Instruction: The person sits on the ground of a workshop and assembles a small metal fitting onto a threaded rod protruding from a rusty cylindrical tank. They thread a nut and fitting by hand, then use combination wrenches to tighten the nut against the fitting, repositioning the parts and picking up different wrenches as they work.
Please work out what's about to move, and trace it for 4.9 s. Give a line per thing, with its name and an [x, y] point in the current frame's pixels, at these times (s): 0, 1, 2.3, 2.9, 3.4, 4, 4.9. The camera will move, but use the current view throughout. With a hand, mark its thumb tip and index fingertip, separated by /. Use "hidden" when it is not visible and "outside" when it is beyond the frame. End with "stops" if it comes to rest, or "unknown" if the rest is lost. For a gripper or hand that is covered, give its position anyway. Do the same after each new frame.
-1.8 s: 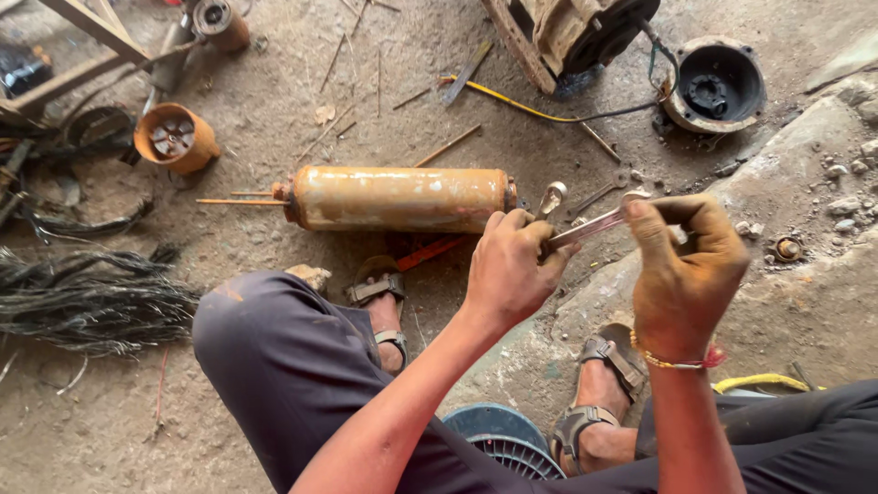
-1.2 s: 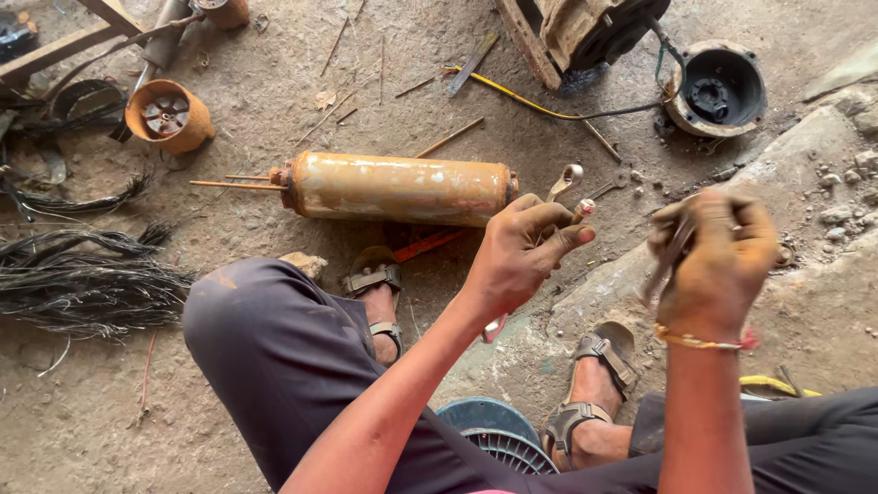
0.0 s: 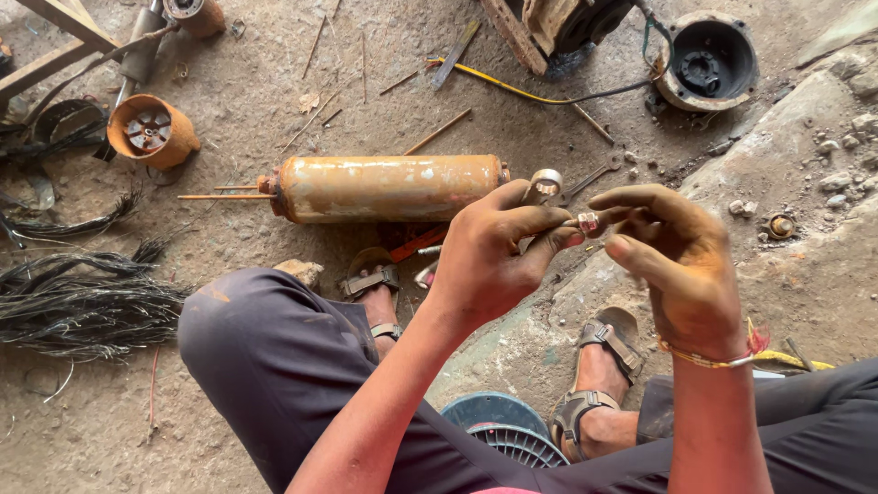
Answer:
threaded rod with nuts: [505, 237] [504, 256] [522, 264] [517, 245] [522, 248] [515, 228] [512, 254]
long ring spanner: [487, 231] [475, 240] [502, 265] [500, 239] [490, 242] [491, 229] [493, 246]
open-ended steel spanner: [658, 226] [613, 280] [660, 271] [613, 291] [613, 300] [629, 277] [625, 271]
left hand: [572, 239]/[571, 221] [550, 283]/[539, 280] [583, 277]/[581, 268] [557, 255]/[577, 223] [570, 256]/[577, 231] [568, 223]/[571, 202] [564, 248]/[558, 240]
right hand: [606, 250]/[599, 205] [583, 289]/[597, 275] [637, 281]/[634, 244] [603, 286]/[581, 270] [611, 271]/[580, 272] [619, 241]/[594, 256] [606, 263]/[615, 257]

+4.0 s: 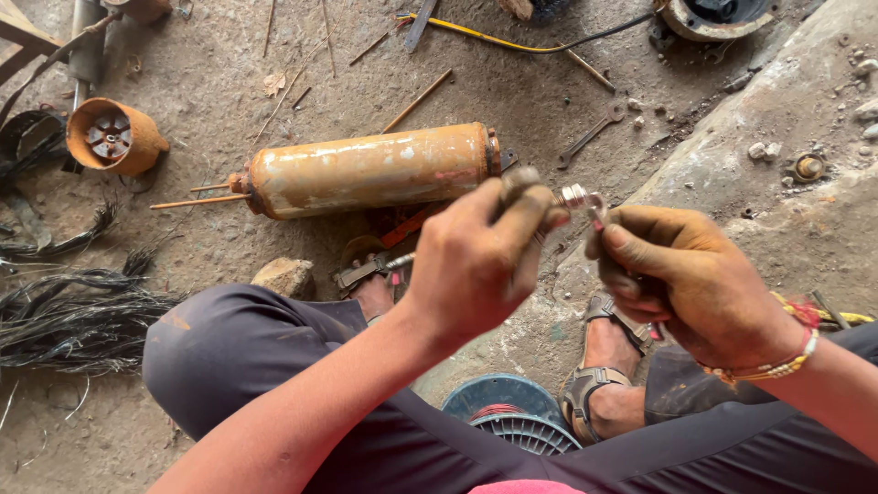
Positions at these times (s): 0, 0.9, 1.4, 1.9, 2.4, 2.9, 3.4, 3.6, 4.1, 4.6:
threaded rod with nuts: [487, 229] [492, 253] [491, 248] [491, 239] [494, 232] [593, 130] [593, 109] [573, 110] [493, 122] [483, 118]
long ring spanner: [460, 233] [470, 245] [471, 250] [462, 250] [464, 242] [403, 212] [468, 222] [496, 218] [543, 222] [533, 221]
open-ended steel spanner: [627, 268] [622, 259] [609, 246] [605, 229] [607, 221] [699, 163] [707, 157] [681, 160] [595, 179] [576, 189]
left hand: [548, 217]/[550, 194] [550, 241]/[542, 231] [549, 242]/[549, 229] [554, 221]/[552, 216] [560, 204]/[555, 206] [427, 152]/[445, 81] [488, 159]/[472, 115] [515, 138]/[525, 143] [563, 190]/[561, 156] [551, 190]/[547, 151]
right hand: [613, 227]/[586, 245] [599, 253]/[610, 243] [582, 234]/[580, 217] [580, 219]/[574, 183] [582, 203]/[581, 176] [696, 120]/[689, 111] [711, 108]/[708, 115] [678, 113]/[674, 106] [576, 125]/[578, 124] [572, 173]/[570, 95]

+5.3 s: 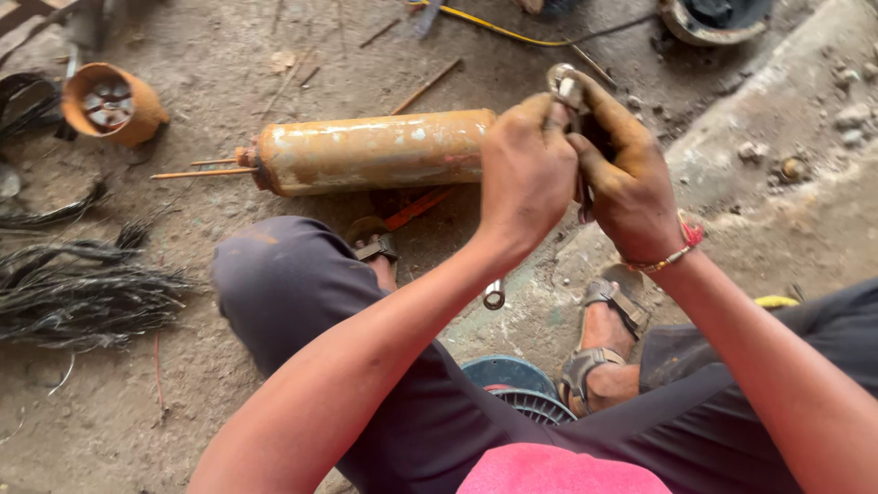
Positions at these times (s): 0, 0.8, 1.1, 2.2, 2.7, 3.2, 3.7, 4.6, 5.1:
threaded rod with nuts: [565, 110] [586, 100] [588, 98] [624, 113] [605, 112] [615, 123] [568, 158] [512, 128] [517, 137]
long ring spanner: [528, 189] [531, 186] [528, 183] [550, 212] [484, 170] [480, 97] [472, 63] outside [549, 1]
open-ended steel spanner: [582, 158] [622, 111] [628, 108] [653, 113] [639, 125] [650, 128] [611, 159] [655, 127] [624, 145]
left hand: [560, 106]/[568, 123] [573, 110]/[589, 112] [570, 101]/[594, 104] [584, 99]/[632, 79] [567, 127]/[581, 77] [537, 84]/[510, 75] [555, 66]/[588, 93] [585, 62]/[600, 44] [586, 79]/[593, 66]
right hand: [571, 144]/[575, 74] [589, 115]/[595, 79] [597, 99]/[605, 96] [622, 116]/[599, 100] [602, 112]/[598, 99] [625, 104]/[607, 106] [586, 133]/[579, 122] [652, 146]/[645, 91] [628, 160]/[634, 83]

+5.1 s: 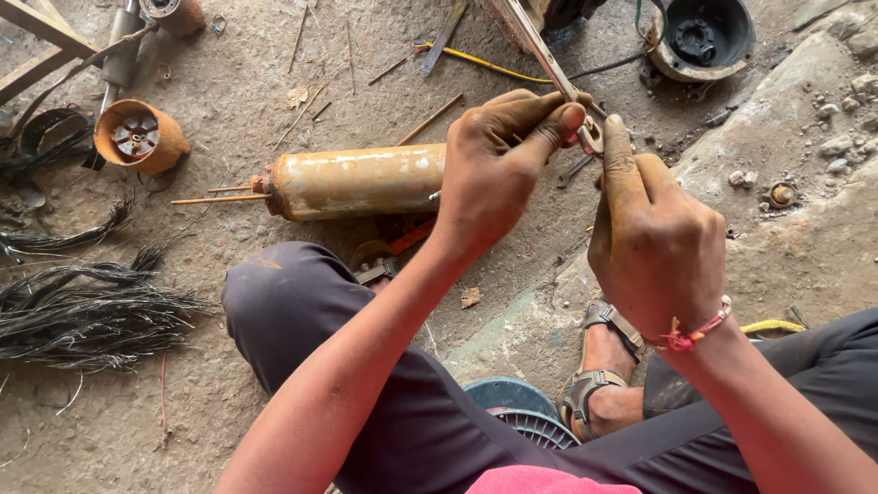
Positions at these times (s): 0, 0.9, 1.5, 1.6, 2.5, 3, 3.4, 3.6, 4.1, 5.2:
threaded rod with nuts: [510, 165] [477, 205] [476, 210] [474, 213] [482, 211] [474, 196] [531, 177] [530, 179] [536, 177] [518, 178]
long ring spanner: [535, 48] [502, 65] [474, 77] [475, 81] [480, 84] [499, 93] [573, 117] [574, 117] [594, 139] [578, 193]
open-ended steel spanner: [606, 172] [592, 193] [578, 188] [578, 193] [578, 210] [620, 202] [614, 200] [614, 199] [603, 199] [584, 197]
left hand: [570, 114]/[577, 103] [539, 114]/[540, 164] [565, 136]/[525, 179] [566, 146]/[522, 186] [519, 131]/[528, 177] [503, 113]/[520, 151] [539, 129]/[552, 176] [539, 126]/[556, 177] [537, 130]/[545, 196] [580, 152]/[537, 210]
right hand: [611, 185]/[612, 117] [578, 176]/[580, 147] [576, 197]/[563, 154] [580, 204]/[563, 164] [558, 215]/[563, 182] [595, 217]/[601, 181] [593, 216]/[590, 176] [594, 205]/[593, 169] [582, 191]/[581, 158] [556, 212]/[572, 187]

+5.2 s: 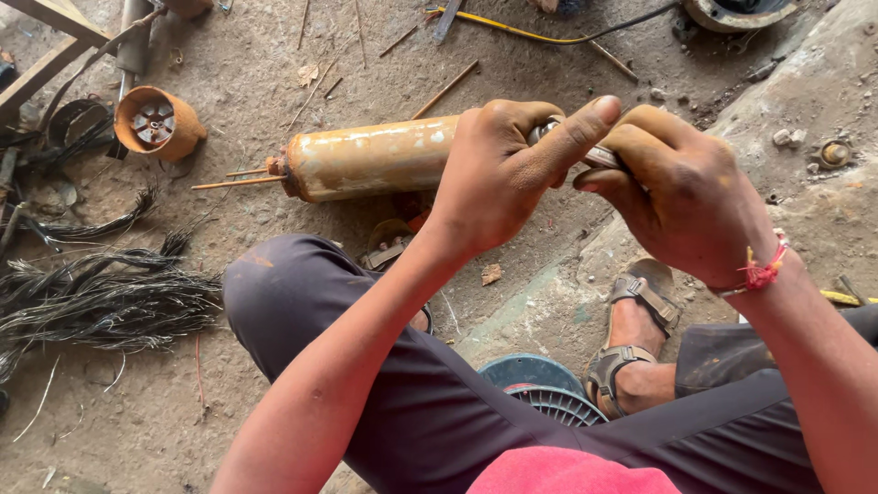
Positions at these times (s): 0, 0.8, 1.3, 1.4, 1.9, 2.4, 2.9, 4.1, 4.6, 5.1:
threaded rod with nuts: [538, 144] [564, 108] [578, 115] [582, 122] [581, 136] [592, 157] [563, 125] [509, 115] [468, 133] [433, 149]
long ring spanner: [604, 158] [622, 166] [635, 199] [634, 203] [640, 223] [654, 278] [648, 275] hidden hidden hidden
open-ended steel spanner: [610, 162] [623, 153] [642, 150] [641, 159] [636, 188] [654, 188] [634, 173] [618, 165] [585, 148] [556, 132]
left hand: [607, 111]/[559, 178] [560, 93]/[580, 95] [572, 113]/[597, 88] [576, 116]/[601, 101] [583, 124]/[596, 137] [594, 148]/[607, 180] [566, 96]/[578, 146] [576, 102]/[589, 103] unknown
right hand: [580, 180]/[597, 151] [586, 156]/[624, 185] [605, 168]/[624, 155] [611, 180]/[627, 157] [579, 230]/[648, 213] [633, 187]/[654, 178] [595, 225]/[624, 185] [619, 195]/[618, 164] unknown

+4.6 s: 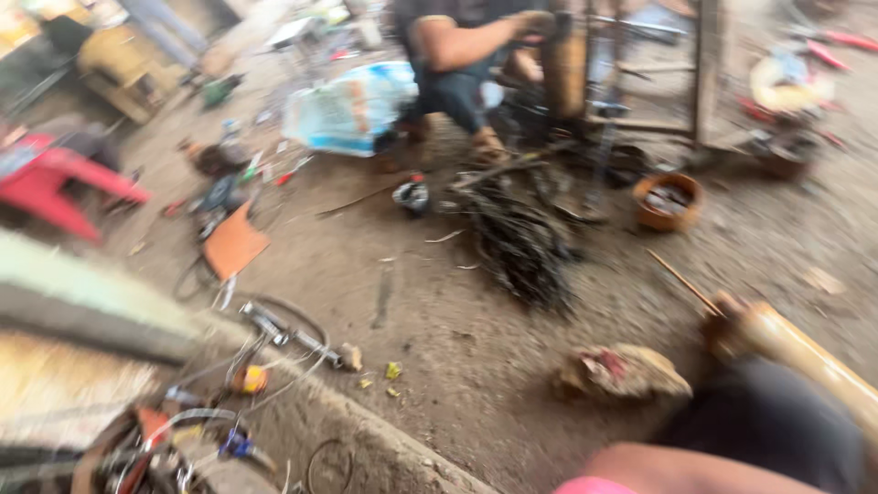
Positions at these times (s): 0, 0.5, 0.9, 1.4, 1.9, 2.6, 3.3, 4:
threaded rod with nuts: outside outside outside outside outside outside outside [812, 477]

